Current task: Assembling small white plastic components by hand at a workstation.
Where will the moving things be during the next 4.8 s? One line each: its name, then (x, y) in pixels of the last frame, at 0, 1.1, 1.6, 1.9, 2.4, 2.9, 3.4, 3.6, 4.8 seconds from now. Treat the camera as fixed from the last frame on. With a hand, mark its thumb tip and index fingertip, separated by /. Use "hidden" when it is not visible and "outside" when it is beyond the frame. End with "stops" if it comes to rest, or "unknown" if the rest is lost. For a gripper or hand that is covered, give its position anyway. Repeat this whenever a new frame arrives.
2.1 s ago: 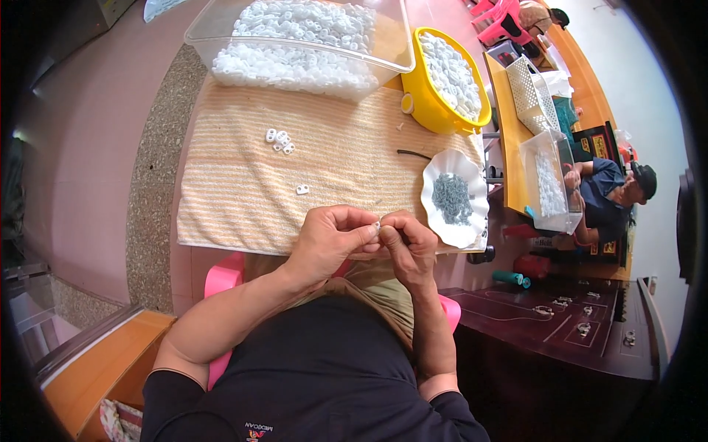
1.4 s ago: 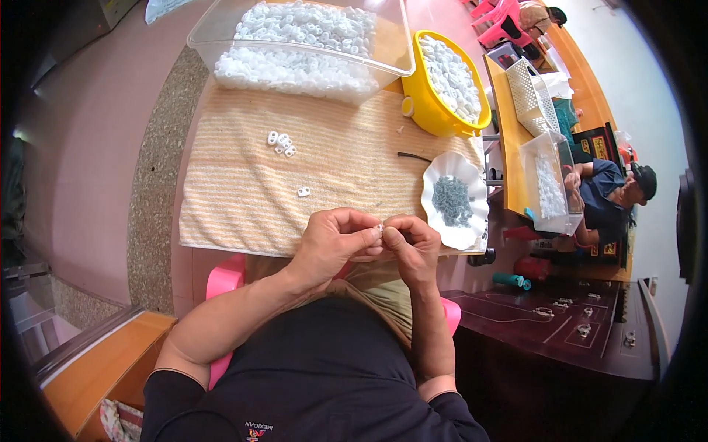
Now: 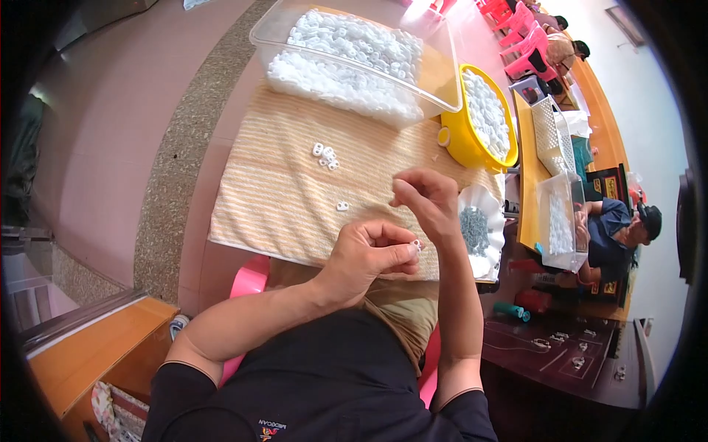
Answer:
small white plastic base with two holes: (417, 244) (420, 241) (411, 234) (405, 233) (404, 235) (405, 239) (405, 241) stops
white oval slotted plastic cover: (329, 154) hidden (406, 191) (417, 214) (415, 232) (418, 237) (417, 239) (416, 240) (411, 245)
left hand: (411, 248)/(414, 242) (412, 247)/(415, 239) (403, 236)/(408, 230) (399, 233)/(403, 228) (399, 236)/(402, 230) (400, 238)/(403, 232) (401, 241)/(403, 236) stops
right hand: (399, 183)/(395, 184) (368, 167)/(365, 160) (406, 197)/(403, 187) (416, 223)/(416, 204) (414, 241)/(415, 220) (416, 247)/(416, 226) (416, 248)/(415, 228) (416, 249)/(416, 229) (410, 253)/(409, 233)

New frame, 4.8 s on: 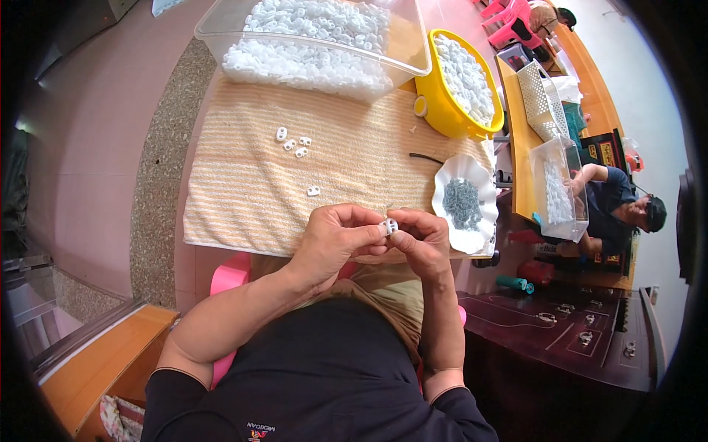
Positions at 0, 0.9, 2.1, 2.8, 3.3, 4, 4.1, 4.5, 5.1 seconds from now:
small white plastic base with two holes: (385, 228) (392, 231) (402, 228) hidden hidden hidden hidden hidden hidden
white oval slotted plastic cover: (281, 134) (281, 134) (281, 134) (281, 134) (282, 134) (344, 152) (337, 157) (306, 162) (308, 159)
small white plastic base with two holes: (289, 145) (289, 145) (289, 145) (289, 145) (289, 145) (289, 145) (289, 145) (291, 145) (337, 140)
left hand: (381, 226)/(383, 222) (385, 229)/(387, 226) (386, 227)/(382, 231) (394, 231)/(391, 232) (391, 228)/(389, 229) (380, 214)/(375, 217) (381, 216)/(376, 218) (380, 216)/(376, 218) (371, 202)/(368, 206)
right hand: (393, 234)/(390, 212) (395, 239)/(393, 217) (408, 227)/(411, 216) (360, 133)/(356, 123) (290, 135)/(286, 125) (345, 156)/(344, 149) (342, 160)/(341, 153) (303, 150)/(299, 143) (347, 146)/(344, 141)

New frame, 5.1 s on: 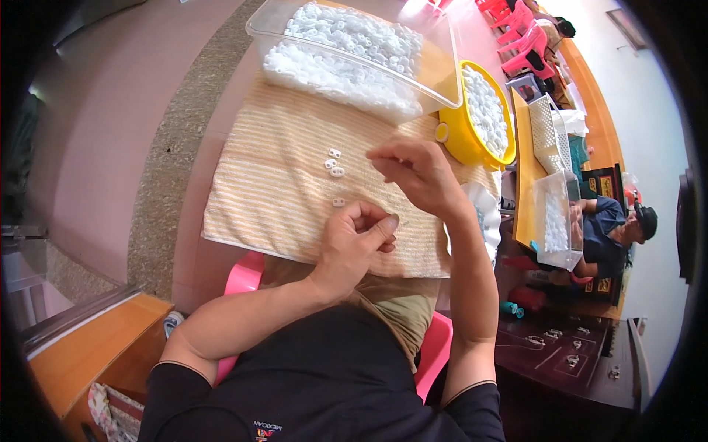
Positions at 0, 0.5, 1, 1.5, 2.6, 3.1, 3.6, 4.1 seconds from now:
small white plastic base with two holes: (371, 158) (398, 222) (396, 221) (398, 223) (409, 231) stops
left hand: (395, 219)/(390, 223) (400, 229)/(396, 221) (394, 227)/(397, 214) (393, 227)/(397, 217) (402, 231)/(407, 234) stops
right hand: (378, 164)/(375, 159) (401, 220)/(399, 221) (410, 226)/(407, 220) (410, 228)/(411, 219) (408, 232)/(409, 228) (408, 232)/(411, 231) (405, 236)/(409, 233) (412, 233)/(410, 230)

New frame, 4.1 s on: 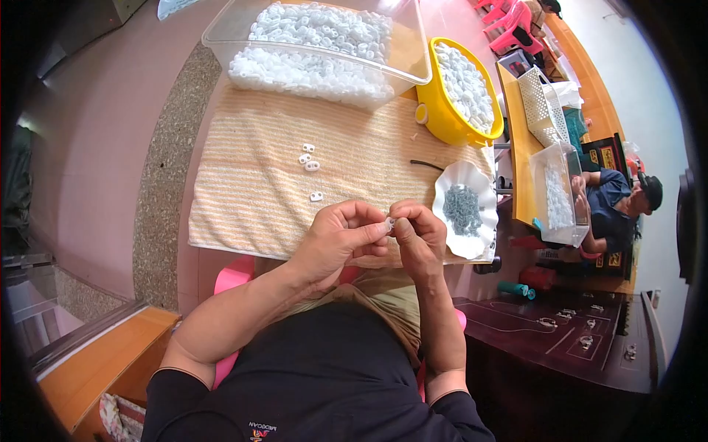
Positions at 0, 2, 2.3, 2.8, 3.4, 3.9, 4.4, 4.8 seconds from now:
small white plastic base with two holes: (391, 222) (382, 222) (381, 223) (380, 226) (379, 225) (382, 225) (383, 227) (368, 204)
left hand: (381, 225)/(384, 218) (378, 224)/(380, 217) (379, 226)/(382, 218) (379, 228)/(383, 221) (379, 229)/(382, 221) (380, 227)/(382, 222) (380, 229)/(382, 222) (363, 206)/(367, 198)

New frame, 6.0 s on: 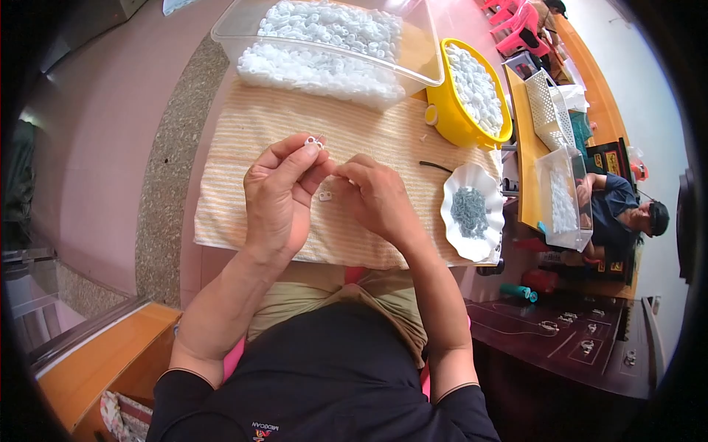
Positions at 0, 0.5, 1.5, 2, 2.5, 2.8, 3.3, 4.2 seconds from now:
white oval slotted plastic cover: hidden hidden (394, 205) (394, 209) (392, 212) (392, 213) (392, 213) (389, 220)
small white plastic base with two holes: (323, 149) (318, 148) (372, 203) (376, 212) (376, 214) (377, 215) (377, 217) (382, 221)
right hand: (346, 186)/(340, 176) (337, 173)/(342, 171) (391, 215)/(390, 193) (391, 220)/(390, 198) (390, 224)/(389, 200) (390, 224)/(388, 200) (388, 226)/(387, 202) (385, 232)/(384, 209)

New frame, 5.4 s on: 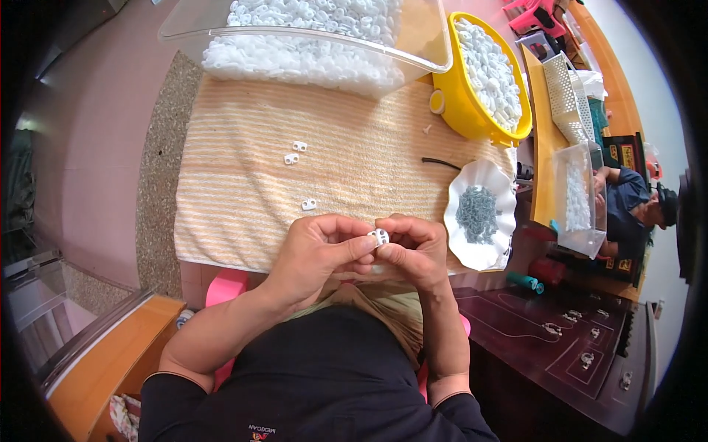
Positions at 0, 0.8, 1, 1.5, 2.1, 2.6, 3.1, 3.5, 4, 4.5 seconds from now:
white oval slotted plastic cover: (382, 236) (380, 245) (381, 244) (382, 244) (386, 254) (395, 239) hidden hidden hidden hidden
small white plastic base with two holes: (375, 238) (375, 245) (376, 244) (377, 244) (382, 254) (392, 240) hidden hidden hidden hidden
left hand: (370, 238)/(374, 234) (369, 247)/(371, 242) (370, 245)/(370, 242) (373, 243)/(371, 241) (379, 257)/(376, 253) (377, 247)/(378, 249) (375, 237)/(376, 237) (383, 247)/(380, 247) (387, 254)/(382, 251) (377, 250)/(372, 249)
right hand: (377, 250)/(376, 224) (376, 260)/(374, 235) (376, 258)/(375, 233) (375, 258)/(376, 233) (375, 269)/(377, 241) (395, 246)/(400, 229) (528, 117)/(538, 100) (494, 200)/(501, 189) (477, 244)/(481, 238) (463, 240)/(467, 237)

